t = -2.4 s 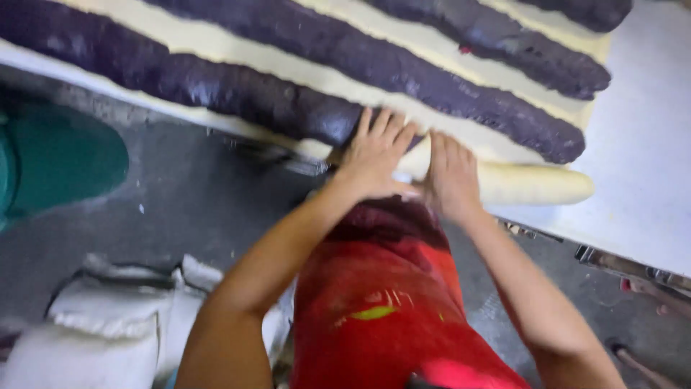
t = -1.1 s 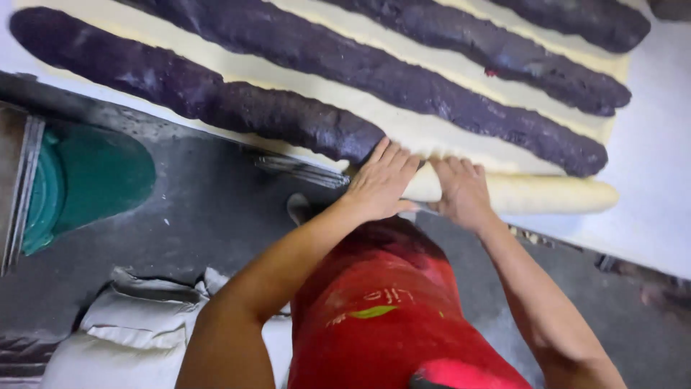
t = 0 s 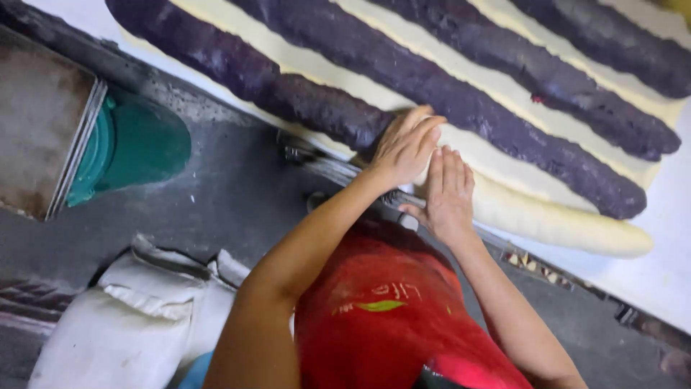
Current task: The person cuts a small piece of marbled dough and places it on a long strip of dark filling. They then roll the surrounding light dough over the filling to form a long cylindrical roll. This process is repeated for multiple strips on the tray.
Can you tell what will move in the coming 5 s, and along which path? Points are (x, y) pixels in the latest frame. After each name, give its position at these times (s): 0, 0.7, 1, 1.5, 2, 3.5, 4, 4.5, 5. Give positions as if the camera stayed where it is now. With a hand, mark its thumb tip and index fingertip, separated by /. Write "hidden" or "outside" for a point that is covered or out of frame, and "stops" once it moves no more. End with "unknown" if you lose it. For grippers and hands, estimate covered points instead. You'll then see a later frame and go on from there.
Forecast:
long pale filled dough roll: (373, 135) (330, 118) (365, 130) (409, 162) (364, 143) (347, 138) (336, 113) (354, 143) (348, 121)
left hand: (435, 146)/(434, 131) (411, 134)/(397, 144) (368, 163)/(385, 115) (395, 119)/(387, 124) (350, 143)/(350, 124) (295, 137)/(301, 94) (280, 119)/(286, 60) (294, 69)/(288, 82) (260, 95)/(266, 57)
right hand: (402, 209)/(439, 154) (385, 199)/(410, 145) (393, 175)/(410, 122) (367, 199)/(394, 142) (385, 180)/(380, 129) (334, 157)/(334, 106) (296, 129)/(310, 72) (274, 149)/(295, 87) (296, 122)/(297, 69)

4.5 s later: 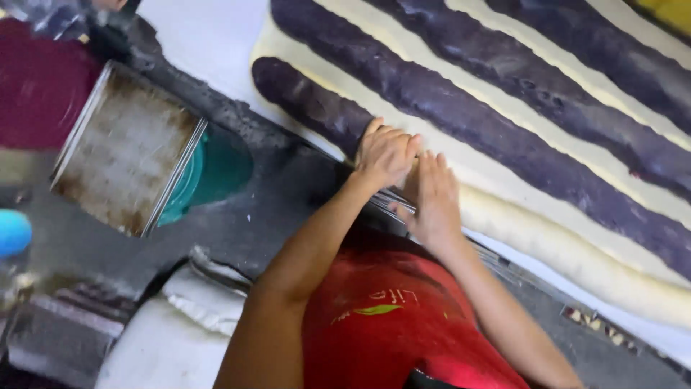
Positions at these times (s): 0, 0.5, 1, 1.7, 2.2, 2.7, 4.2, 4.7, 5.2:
long pale filled dough roll: (475, 211) (464, 185) (405, 164) (408, 173) (405, 162) (411, 152) (351, 124) (370, 127) (349, 123)
left hand: (421, 136)/(407, 144) (373, 150)/(389, 120) (371, 124)/(372, 102) (363, 103)/(364, 96) (328, 135)/(330, 105) (311, 109)/(328, 61) (289, 40)/(292, 61) (255, 96)/(264, 59) (248, 69)/(249, 8)
right hand: (394, 207)/(422, 154) (404, 177)/(412, 130) (338, 179)/(369, 124) (325, 176)/(356, 119) (359, 167)/(363, 119) (338, 129)/(357, 78) (267, 121)/(296, 62) (306, 127)/(309, 76) (263, 97)/(280, 32)

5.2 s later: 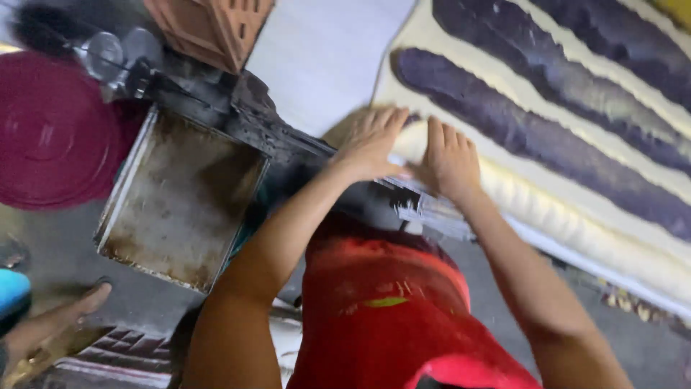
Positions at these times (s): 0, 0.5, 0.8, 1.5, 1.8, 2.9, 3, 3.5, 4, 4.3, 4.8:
long pale filled dough roll: (545, 213) (540, 203) (544, 204) (538, 205) (546, 209) (521, 190) (530, 193) (547, 200) (561, 212) (559, 218) (581, 201)
left hand: (401, 150)/(412, 94) (408, 111)/(399, 128) (377, 121)/(370, 95) (385, 127)/(385, 129) (388, 125)/(380, 131) (381, 119)/(365, 100) (377, 127)/(358, 100) (405, 142)/(388, 123) (395, 167)/(431, 108) (405, 125)/(421, 112) (420, 172)/(444, 112)
right hand: (407, 173)/(432, 112) (391, 186)/(414, 127) (393, 175)/(415, 117) (407, 177)/(409, 131) (386, 189)/(404, 132) (369, 170)/(397, 110) (376, 163)/(397, 107) (392, 152)/(395, 110) (415, 176)/(447, 115) (430, 166)/(440, 122) (473, 195)/(509, 146)

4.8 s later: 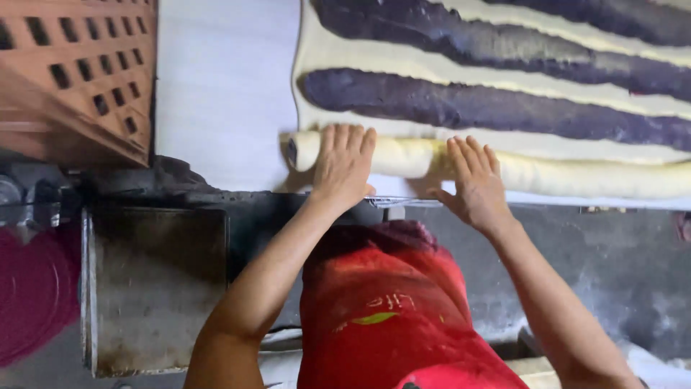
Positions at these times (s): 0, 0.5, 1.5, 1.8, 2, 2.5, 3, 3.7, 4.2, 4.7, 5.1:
long pale filled dough roll: (529, 175) (550, 181) (560, 182) (574, 178) (608, 189) (609, 184) (557, 189) (650, 184) (588, 189) (598, 184) (619, 183)
left hand: (374, 197)/(372, 134) (422, 190)/(444, 152) (504, 212)/(535, 158) (528, 197)/(554, 157) (536, 204)/(564, 172) (589, 195)/(605, 172) (606, 206)/(633, 170) (669, 210)/outside (640, 188)/(668, 163) outside (669, 201)/outside
right hand: (431, 197)/(445, 142) (460, 195)/(454, 156) (522, 217)/(532, 161) (550, 199)/(555, 159) (574, 215)/(576, 174) (613, 206)/(613, 170) (635, 207)/(637, 166) (674, 203)/outside (663, 201)/(671, 164) outside outside

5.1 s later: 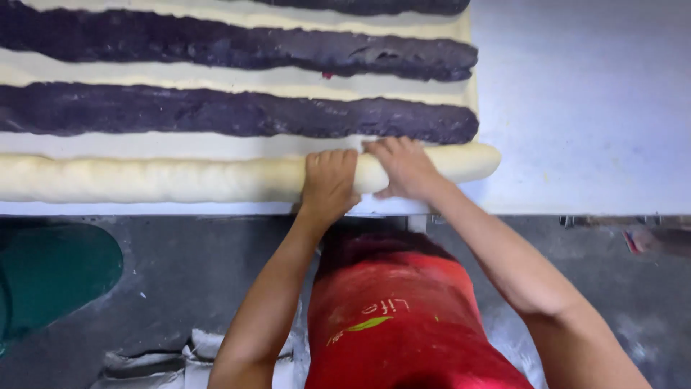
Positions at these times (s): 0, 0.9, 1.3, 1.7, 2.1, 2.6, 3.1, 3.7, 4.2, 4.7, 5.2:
long pale filled dough roll: (211, 179) (226, 181) (295, 179) (272, 186) (247, 196) (232, 188) (218, 181) (265, 179) (243, 185) stops
left hand: (352, 198)/(353, 155) (423, 205)/(432, 184) (438, 209)/(458, 173) (474, 205)/(500, 171) (499, 203)/(502, 178) (457, 229)/(447, 165) (434, 215)/(422, 179) (450, 217)/(436, 172) (446, 219)/(433, 175) (442, 205)/(421, 157) (342, 196)/(321, 177)
right hand: (380, 207)/(369, 149) (467, 212)/(459, 177) (499, 205)/(525, 177) (561, 172)/(511, 167) (475, 183)/(469, 181) (470, 191)/(470, 173) (443, 198)/(450, 170) (590, 139)/(634, 108) unknown

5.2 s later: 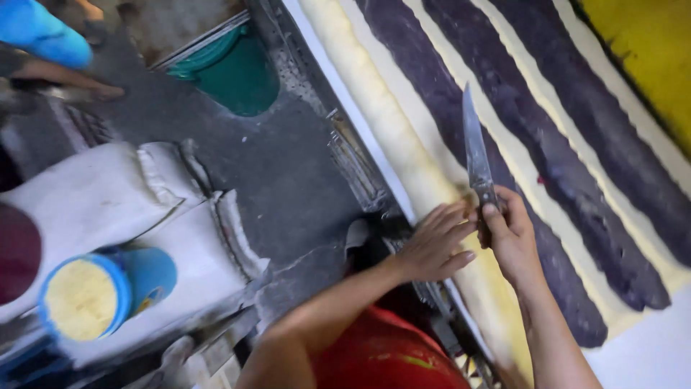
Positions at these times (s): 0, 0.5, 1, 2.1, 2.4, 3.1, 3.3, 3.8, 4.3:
long pale filled dough roll: (410, 162) (354, 76) (373, 97) (440, 190) stops
dough strip with purple filling: (464, 135) (464, 135) (464, 135) (464, 135) (464, 135) (522, 175) (512, 164) (495, 168) (525, 172)
knife with wooden handle: (480, 168) hidden hidden outside outside stops
left hand: (470, 250)/(473, 223) (348, 76)/(330, 52) (362, 80)/(349, 61) (480, 232)/(483, 201) (546, 294)/(588, 274) (569, 337)/(632, 313) (574, 332)/(616, 318) (564, 304)/(622, 289) (615, 349)/(632, 320)
right hand: (485, 214)/(486, 193) outside (400, 92)/(395, 66) outside outside (640, 343)/(638, 344) (616, 370)/(654, 367) (586, 327)/(621, 294) (590, 363)/(644, 358)

